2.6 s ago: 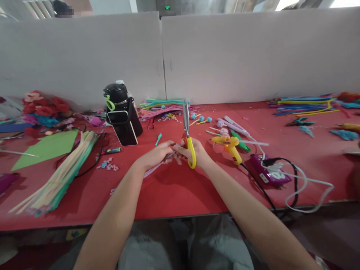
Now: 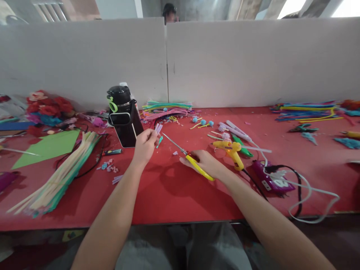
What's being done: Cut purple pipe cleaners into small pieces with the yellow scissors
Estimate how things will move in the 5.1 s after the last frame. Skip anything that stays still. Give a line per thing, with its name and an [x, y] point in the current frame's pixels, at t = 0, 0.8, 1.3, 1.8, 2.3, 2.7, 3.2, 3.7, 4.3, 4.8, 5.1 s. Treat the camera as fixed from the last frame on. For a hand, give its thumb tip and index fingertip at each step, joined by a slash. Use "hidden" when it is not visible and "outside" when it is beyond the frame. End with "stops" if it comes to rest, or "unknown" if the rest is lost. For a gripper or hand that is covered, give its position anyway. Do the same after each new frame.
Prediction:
yellow-handled scissors: [187, 156] [186, 155] [189, 164] [189, 163] [188, 164] [189, 163] [193, 136] [191, 146] [196, 141] [196, 140] [192, 149]
bunch of purple pipe cleaners: [139, 155] [145, 156] [145, 167] [148, 171] [149, 170] [150, 170] [152, 171] [154, 175] [153, 169] [152, 166] [146, 150]
left hand: [158, 132]/[159, 138] [167, 137]/[165, 147] [175, 149]/[169, 156] [173, 155]/[170, 156] [172, 156]/[169, 156] [173, 154]/[170, 157] [178, 150]/[175, 158] [181, 157]/[183, 163] [182, 152]/[178, 160] [176, 150]/[175, 156] [159, 133]/[160, 140]
right hand: [180, 162]/[197, 164] [178, 160]/[194, 165] [182, 170]/[200, 185] [183, 166]/[197, 186] [181, 166]/[196, 184] [181, 165]/[194, 183] [176, 145]/[188, 150] [176, 152]/[185, 151] [180, 147]/[190, 145] [181, 146]/[192, 146] [182, 153]/[196, 161]

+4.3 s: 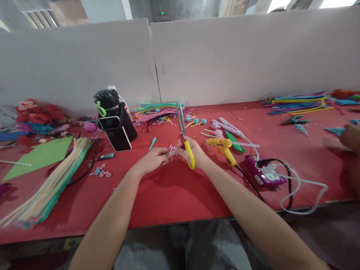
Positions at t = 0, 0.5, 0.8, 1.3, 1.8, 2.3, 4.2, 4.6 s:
yellow-handled scissors: [186, 141] [186, 140] [182, 149] [176, 156] [181, 164] [182, 164] [182, 139] [185, 140]
bunch of purple pipe cleaners: [144, 172] [143, 169] [137, 153] [140, 155] [148, 161] [149, 170] [149, 172] [143, 166]
left hand: [173, 153]/[169, 162] [167, 152]/[166, 158] [148, 135]/[150, 142] [153, 138]/[154, 145] [166, 144]/[162, 154] [168, 155]/[165, 157] [172, 155]/[170, 154] [160, 145]/[161, 151]
right hand: [169, 148]/[180, 146] [170, 147]/[182, 146] [172, 154]/[187, 161] [167, 161]/[184, 165] [172, 169]/[190, 183] [172, 167]/[190, 188] [169, 149]/[175, 148] [173, 144]/[188, 153]

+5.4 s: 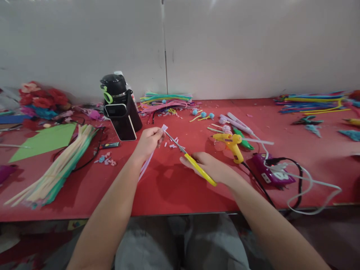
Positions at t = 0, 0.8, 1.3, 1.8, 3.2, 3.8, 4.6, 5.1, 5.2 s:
yellow-handled scissors: [187, 155] [185, 157] [188, 158] [186, 158] [181, 131] [174, 139] [184, 130] [186, 132] [189, 136]
bunch of purple pipe cleaners: [150, 156] [153, 159] [155, 161] [154, 161] [153, 161] [152, 161] [154, 159] [149, 150] [148, 152]
left hand: [164, 131]/[163, 138] [170, 139]/[166, 145] [171, 147]/[169, 148] [171, 149]/[167, 148] [174, 146]/[170, 151] [173, 152]/[172, 154] [174, 147]/[173, 154] [164, 133]/[164, 140] [160, 129]/[161, 136]
right hand: [179, 162]/[196, 168] [178, 163]/[193, 173] [192, 177]/[197, 181] [189, 172]/[195, 178] [170, 142]/[177, 140] [172, 149]/[177, 144] [176, 144]/[180, 138] [177, 137]/[187, 143] [179, 143]/[191, 150]

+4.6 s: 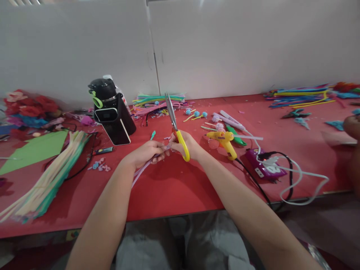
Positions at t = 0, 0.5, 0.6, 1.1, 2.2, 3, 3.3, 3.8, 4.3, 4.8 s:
yellow-handled scissors: [177, 131] [179, 133] [182, 137] [176, 154] [179, 155] [177, 156] [181, 133] [182, 120] stops
bunch of purple pipe cleaners: [148, 162] [143, 154] [142, 156] [143, 158] [148, 163] [145, 164] stops
left hand: [168, 149]/[168, 156] [157, 135]/[158, 142] [153, 132]/[154, 139] [154, 135]/[155, 139] [164, 144]/[159, 146] [162, 142]/[161, 147] [161, 142]/[162, 147] [161, 143]/[162, 149] stops
right hand: [170, 145]/[173, 140] [170, 139]/[181, 144] [172, 144]/[185, 151] [171, 160]/[186, 163] [181, 168]/[189, 172] [173, 164]/[188, 170] [175, 141]/[188, 150] [183, 117]/[183, 112] [185, 117]/[183, 111] [186, 119]/[185, 115]

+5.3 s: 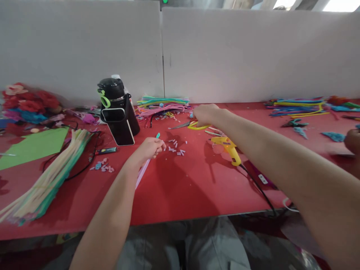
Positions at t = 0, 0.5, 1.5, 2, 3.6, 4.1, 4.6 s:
yellow-handled scissors: [191, 124] [203, 134] [196, 134] [193, 137] [189, 159] hidden hidden
bunch of purple pipe cleaners: [146, 164] [149, 163] [161, 168] [161, 164] [157, 163] stops
left hand: [163, 142]/[165, 149] [165, 145]/[168, 150] [181, 150]/[181, 156] [180, 147]/[180, 154] [173, 145]/[171, 149] stops
right hand: [199, 125]/[196, 121] [206, 136]/[209, 133] [180, 144]/[190, 143] [179, 144]/[189, 144] [188, 166]/[195, 174] unknown

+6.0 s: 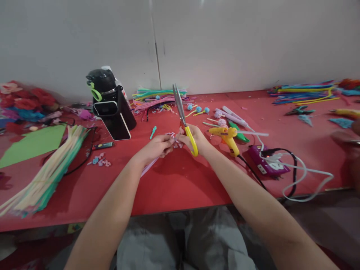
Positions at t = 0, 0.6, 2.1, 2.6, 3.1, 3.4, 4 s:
yellow-handled scissors: [186, 126] [190, 142] hidden hidden [181, 151] [182, 149] [180, 129]
bunch of purple pipe cleaners: [154, 160] [147, 149] [150, 156] [150, 157] [149, 156] [147, 156] [152, 158]
left hand: [176, 140]/[174, 145] [157, 126]/[160, 133] [166, 137]/[163, 141] [166, 137]/[161, 141] [166, 135]/[162, 141] [167, 135]/[164, 143] [171, 143]/[172, 132]
right hand: [175, 137]/[182, 134] [180, 148]/[195, 157] unknown

